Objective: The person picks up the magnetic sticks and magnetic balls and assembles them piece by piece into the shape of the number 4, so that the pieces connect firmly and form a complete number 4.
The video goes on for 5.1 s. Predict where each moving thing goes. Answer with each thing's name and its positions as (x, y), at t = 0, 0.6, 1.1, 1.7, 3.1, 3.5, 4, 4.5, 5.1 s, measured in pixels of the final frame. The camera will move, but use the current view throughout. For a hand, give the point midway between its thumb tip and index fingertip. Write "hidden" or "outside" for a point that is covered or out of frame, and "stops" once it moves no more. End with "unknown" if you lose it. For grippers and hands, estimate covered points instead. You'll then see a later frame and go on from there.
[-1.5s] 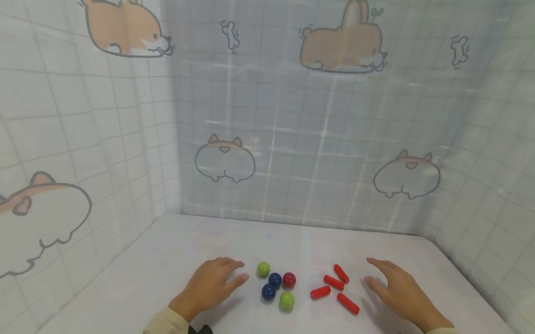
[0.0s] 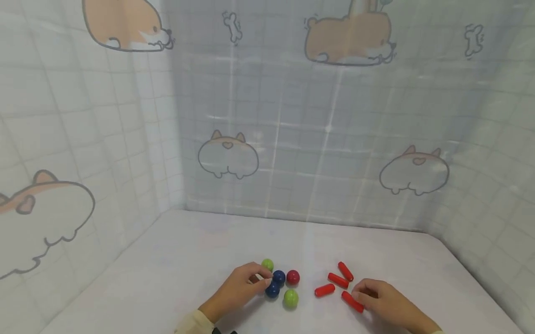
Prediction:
dark blue magnetic ball: (273, 290) (274, 289) (276, 285) (276, 284) (278, 282) (278, 282) (283, 285) stops
red magnetic stick: (353, 302) (351, 301) (350, 291) (346, 287) (304, 294) (299, 297) (296, 304) stops
left hand: (264, 282) (270, 293) (269, 288) (270, 284) (271, 278) (271, 279) (275, 282) stops
right hand: (347, 300) (346, 310) (342, 299) (341, 293) (295, 294) (291, 296) (287, 302) (286, 309) (287, 307)

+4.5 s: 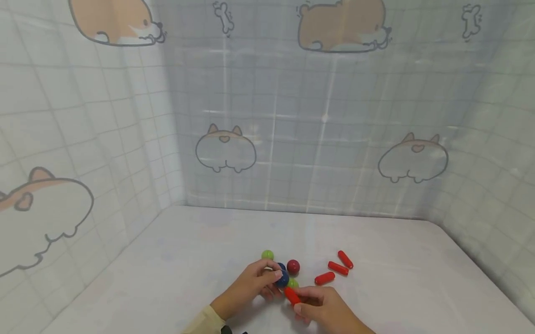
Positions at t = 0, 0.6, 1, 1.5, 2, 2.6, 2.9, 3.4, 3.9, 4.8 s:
dark blue magnetic ball: (282, 278) (282, 278) (284, 277) (284, 277) (284, 276) (282, 274) (280, 273) (278, 272) (278, 273) (275, 265)
red magnetic stick: (293, 296) (293, 294) (293, 293) (292, 294) (292, 294) (290, 293) (286, 294) (280, 293) (281, 295) (278, 286)
left hand: (274, 275) (274, 277) (275, 276) (276, 277) (277, 275) (278, 275) (277, 274) (274, 271) (273, 273) (268, 263)
right hand: (285, 301) (286, 299) (287, 298) (286, 298) (285, 299) (284, 299) (290, 295) (291, 284) (285, 288) (281, 292)

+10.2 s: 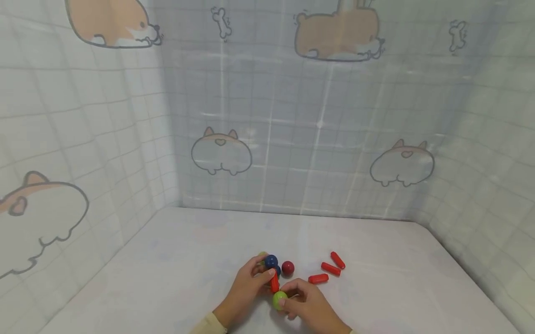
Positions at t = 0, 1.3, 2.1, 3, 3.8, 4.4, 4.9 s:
dark blue magnetic ball: (271, 262) (270, 263) (275, 266) stops
left hand: (264, 264) (264, 265) (269, 269) (271, 274) (271, 278) (276, 287) (277, 290)
right hand: (272, 298) (270, 300) (272, 302) (274, 300) (274, 295) (276, 293) (282, 288)

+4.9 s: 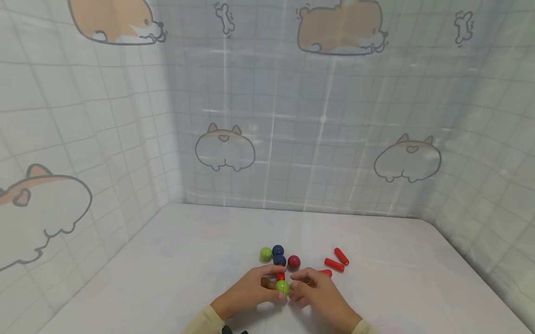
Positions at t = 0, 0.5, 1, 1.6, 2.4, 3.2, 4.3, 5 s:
red magnetic stick: (325, 273) (325, 273) (325, 273) (322, 275) (320, 276) (318, 277) stops
right hand: (285, 283) (308, 267) (318, 267) (315, 273) (313, 281) (307, 283) (303, 280) (301, 280)

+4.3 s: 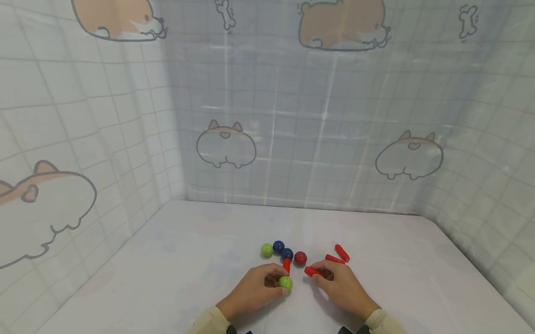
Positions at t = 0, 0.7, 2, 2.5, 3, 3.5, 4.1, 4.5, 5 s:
red magnetic stick: (313, 272) (313, 273) (308, 280) (307, 285) (306, 285) (304, 286) stops
right hand: (303, 277) (301, 276) (297, 284) (294, 288) (293, 289) (292, 289) (290, 289) (291, 289) (298, 274)

